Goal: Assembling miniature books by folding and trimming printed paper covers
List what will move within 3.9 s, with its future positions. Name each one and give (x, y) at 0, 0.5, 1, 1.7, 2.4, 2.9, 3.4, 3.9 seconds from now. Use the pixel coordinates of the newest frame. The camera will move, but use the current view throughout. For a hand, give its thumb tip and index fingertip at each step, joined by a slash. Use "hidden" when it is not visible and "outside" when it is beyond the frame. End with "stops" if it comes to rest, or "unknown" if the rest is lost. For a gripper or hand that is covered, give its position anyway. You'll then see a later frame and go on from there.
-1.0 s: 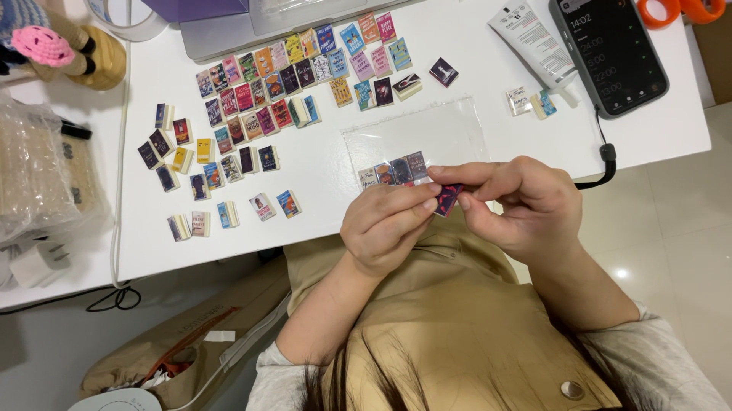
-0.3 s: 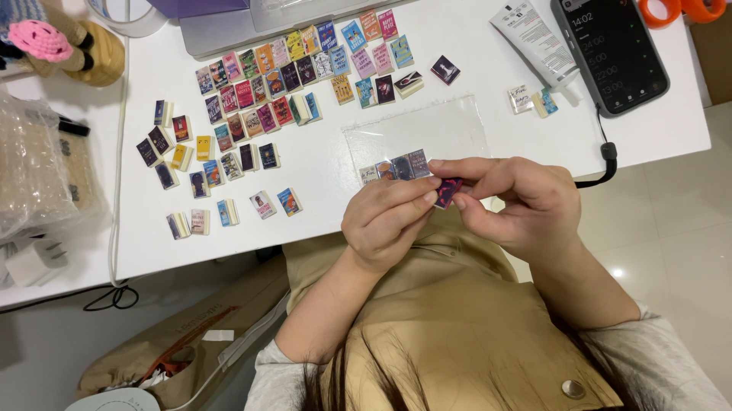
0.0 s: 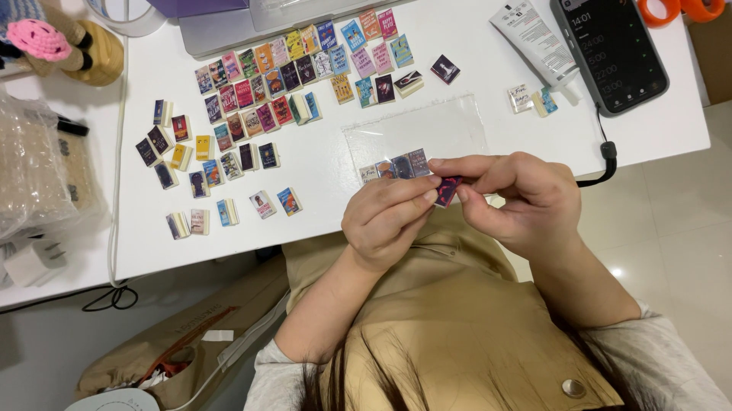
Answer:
right hand: (458, 189)/(474, 193) (456, 195)/(472, 199) (458, 193)/(474, 199) (459, 185)/(474, 193) (457, 185)/(473, 193) (469, 171)/(483, 177) (469, 203)/(454, 199) (482, 213)/(459, 196)

